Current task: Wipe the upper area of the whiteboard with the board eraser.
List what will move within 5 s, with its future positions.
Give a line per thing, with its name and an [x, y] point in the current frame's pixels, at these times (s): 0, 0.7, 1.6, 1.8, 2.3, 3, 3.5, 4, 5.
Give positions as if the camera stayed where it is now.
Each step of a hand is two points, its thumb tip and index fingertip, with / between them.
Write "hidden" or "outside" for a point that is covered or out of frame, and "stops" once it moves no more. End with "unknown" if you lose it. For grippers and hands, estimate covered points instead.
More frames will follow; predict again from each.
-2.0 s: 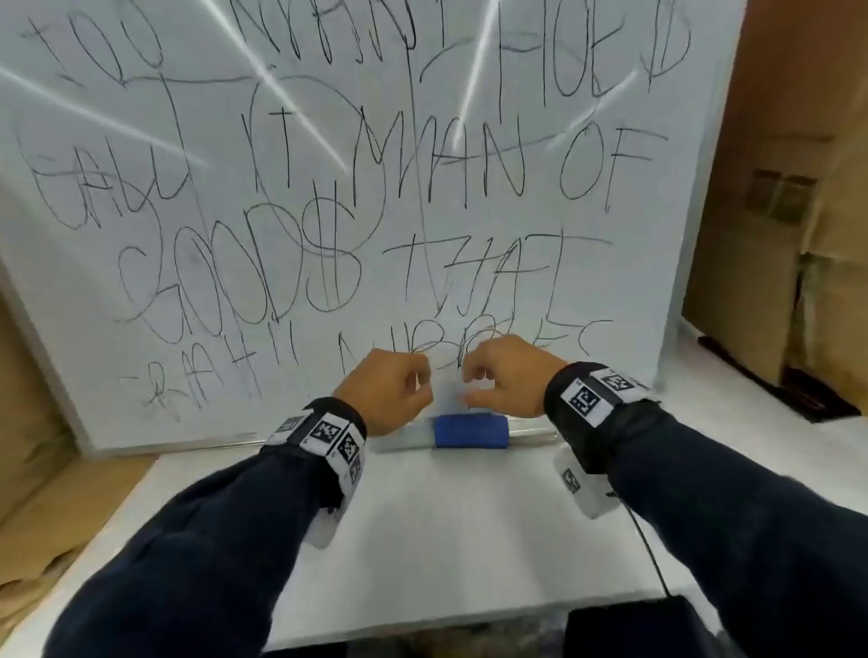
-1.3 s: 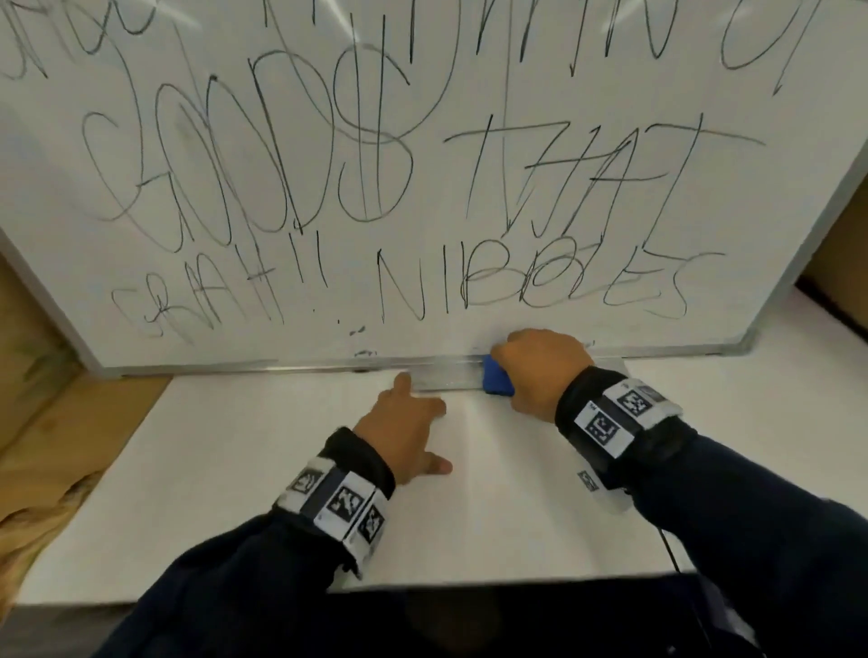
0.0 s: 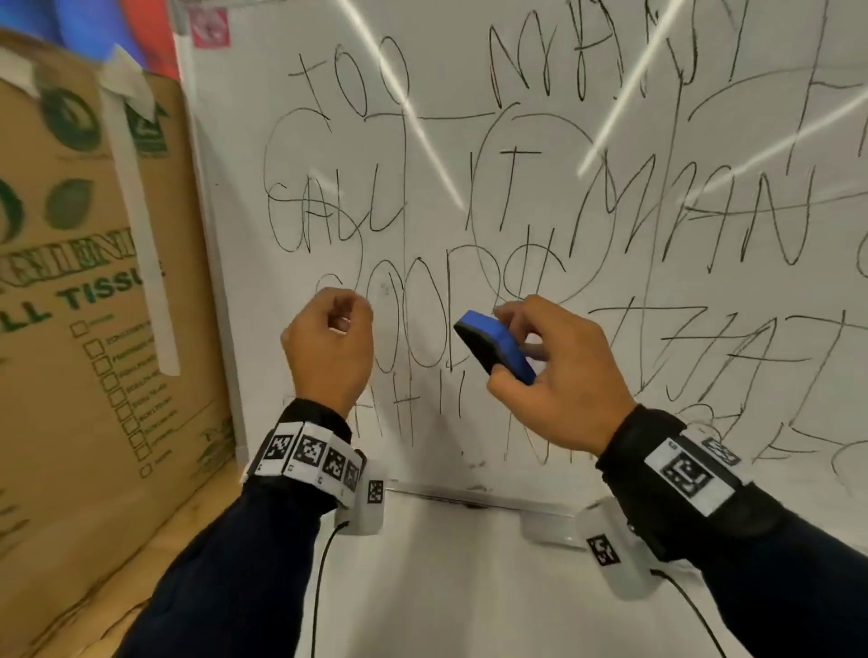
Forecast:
blue whiteboard eraser: [495, 347] [367, 75] [303, 51] [311, 57] [304, 32] [341, 72] [345, 44] [357, 30] [371, 83]
left hand: [360, 301]/[367, 304] [244, 70]/[245, 49] [274, 71]/outside [255, 65]/outside [254, 42]/outside [286, 36]/outside [310, 27]/outside [292, 24]/outside [341, 9]/[314, 6]
right hand: [493, 372]/[510, 351] [376, 125]/[371, 86] [323, 98]/[309, 73] [326, 105]/[322, 82] [318, 85]/[313, 65] [356, 122]/[351, 96] [350, 100]/[349, 72] [352, 88]/[367, 69] [372, 136]/[378, 103]

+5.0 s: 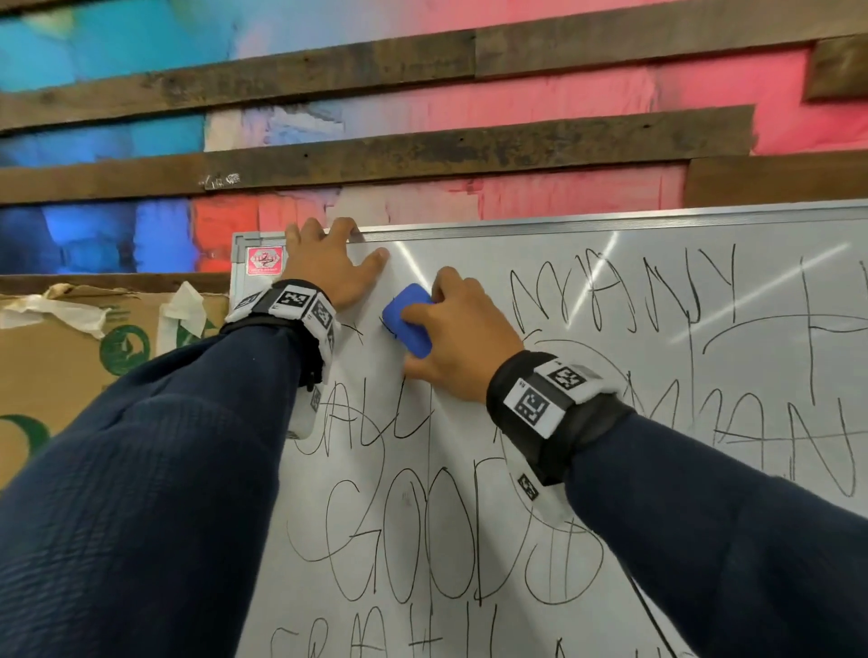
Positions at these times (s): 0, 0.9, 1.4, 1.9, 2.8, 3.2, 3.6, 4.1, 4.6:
blue whiteboard eraser: [410, 320] [454, 311] [512, 314] [548, 293] [616, 276] [617, 278] [575, 283] [591, 308] [643, 280]
left hand: [382, 251]/[357, 243] [376, 250]/[360, 241] [399, 250]/[406, 226] [462, 248]/[470, 221] [517, 239]/[513, 230] [516, 244]/[536, 220] [510, 241]/[533, 224] [512, 246]/[535, 224] [515, 251]/[534, 221]
right hand: [405, 357]/[411, 325] [449, 348]/[454, 313] [511, 352]/[511, 316] [542, 335]/[543, 300] [600, 314]/[606, 275] [598, 313]/[609, 278] [562, 316]/[567, 283] [579, 343]/[584, 305] [613, 311]/[632, 271]

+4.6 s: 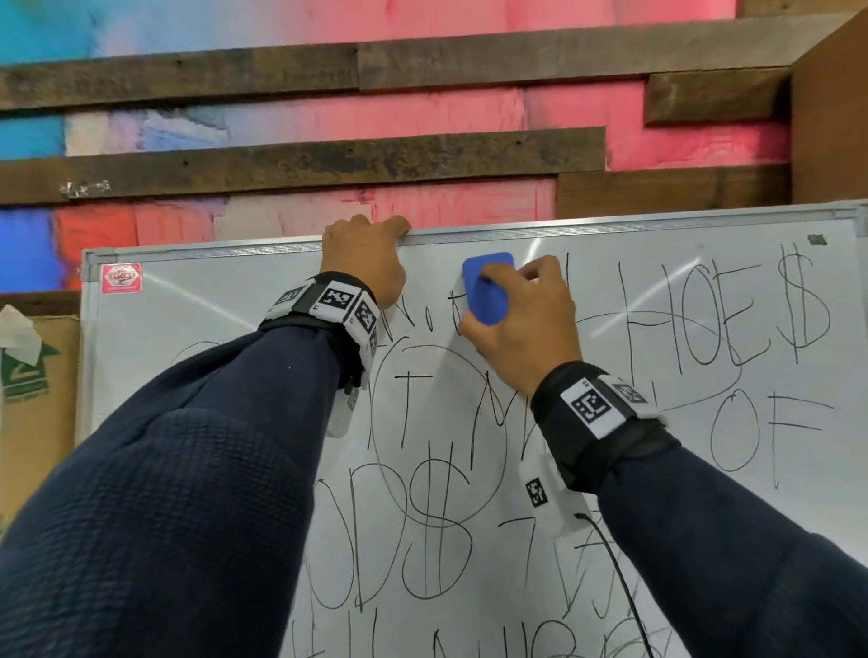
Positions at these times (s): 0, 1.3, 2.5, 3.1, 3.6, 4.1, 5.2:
blue whiteboard eraser: [488, 288] [556, 270] [588, 273] [539, 301] [626, 279] [659, 294] [739, 276]
left hand: [384, 262]/[403, 233] [426, 246]/[437, 234] [456, 248]/[462, 243] [467, 259]/[482, 230] [503, 241]/[499, 229] [546, 222]/[521, 245] [611, 225]/[583, 228]
right hand: [464, 317]/[481, 280] [534, 299]/[545, 260] [561, 296]/[577, 263] [527, 325]/[536, 290] [604, 295]/[619, 261] [642, 319]/[650, 283] [722, 292]/[734, 258]

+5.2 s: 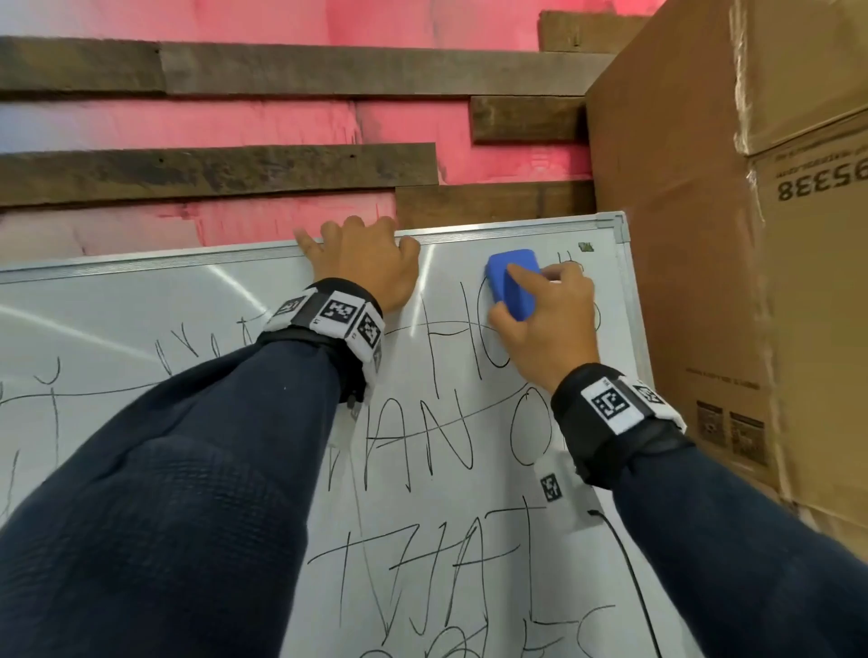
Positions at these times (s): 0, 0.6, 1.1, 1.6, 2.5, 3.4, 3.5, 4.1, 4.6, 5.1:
blue whiteboard eraser: [514, 285] [499, 293] [540, 290] [553, 292] [586, 293] [586, 290] [583, 302] [585, 318] [508, 330] [469, 324]
left hand: [400, 240]/[385, 243] [411, 251]/[409, 236] [433, 242]/[410, 243] [446, 238]/[429, 245] [467, 239]/[447, 243] [465, 242]/[444, 239] [464, 242]/[443, 237] [448, 242]/[437, 236] [415, 249]/[402, 257] [372, 252]/[350, 259]
right hand: [500, 301]/[511, 268] [482, 311]/[494, 278] [521, 305]/[535, 270] [536, 307]/[550, 272] [568, 306]/[580, 273] [570, 305]/[580, 273] [566, 314]/[575, 286] [567, 331]/[581, 302] [494, 346]/[506, 306] [453, 338]/[468, 299]

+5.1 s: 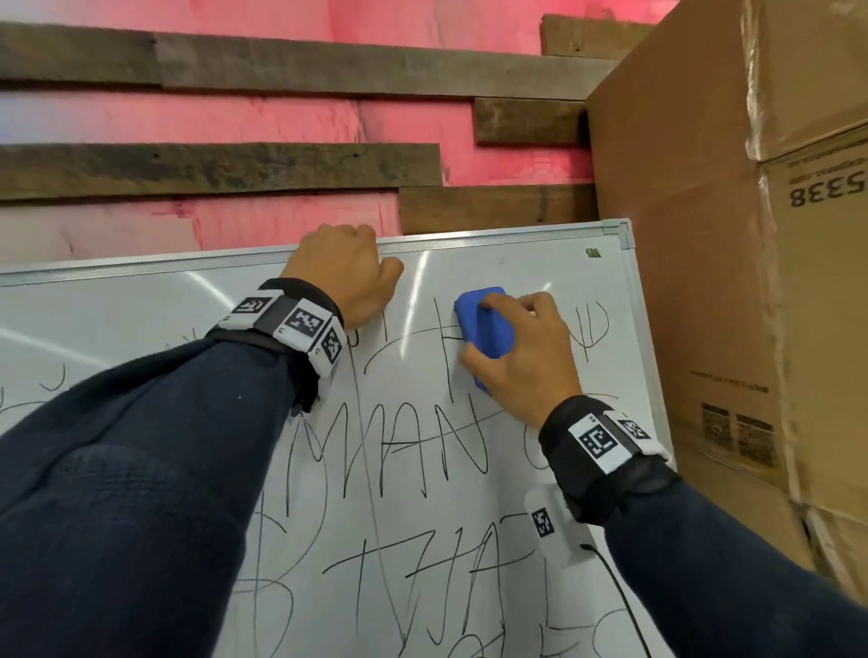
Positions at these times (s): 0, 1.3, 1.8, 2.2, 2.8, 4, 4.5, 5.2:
blue whiteboard eraser: [486, 327] [410, 349] [377, 351] [337, 357] [299, 324] [187, 357] [152, 387] [36, 398]
left hand: [387, 253]/[363, 260] [267, 263]/[255, 262] [247, 272]/[260, 243] [212, 264]/[205, 277] [172, 277]/[196, 256] [74, 285]/[123, 245] [9, 308]/[66, 261] outside
right hand: [470, 342]/[484, 302] [392, 369]/[400, 325] [354, 379]/[366, 315] [312, 381]/[326, 314] [273, 350]/[292, 282] [149, 400]/[183, 310] [97, 432]/[149, 332] outside/[39, 340]

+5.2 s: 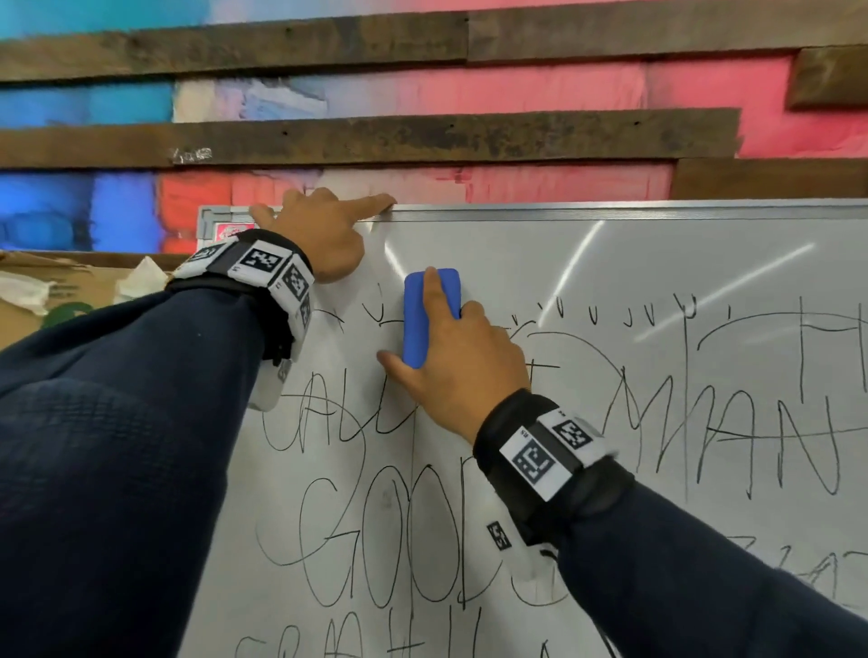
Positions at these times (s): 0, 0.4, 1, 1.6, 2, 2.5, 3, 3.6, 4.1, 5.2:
blue whiteboard eraser: [431, 316] [395, 324] [380, 303] [329, 342] [303, 340] [272, 379] [313, 354] [412, 325] [440, 331] [727, 321]
left hand: [343, 231]/[386, 204] [307, 236]/[338, 217] [264, 246]/[296, 211] [261, 256]/[302, 209] [254, 248]/[296, 197] [251, 247]/[291, 194] [258, 255]/[300, 208] [289, 253]/[303, 215] [331, 236]/[336, 216] [443, 240]/[447, 210]
right hand: [383, 353]/[435, 269] [354, 357]/[399, 276] [334, 339]/[382, 259] [281, 380]/[334, 291] [249, 380]/[308, 286] [228, 430]/[271, 338] [314, 386]/[310, 335] [427, 361]/[405, 317] [456, 364]/[431, 318] [722, 358]/[710, 313]

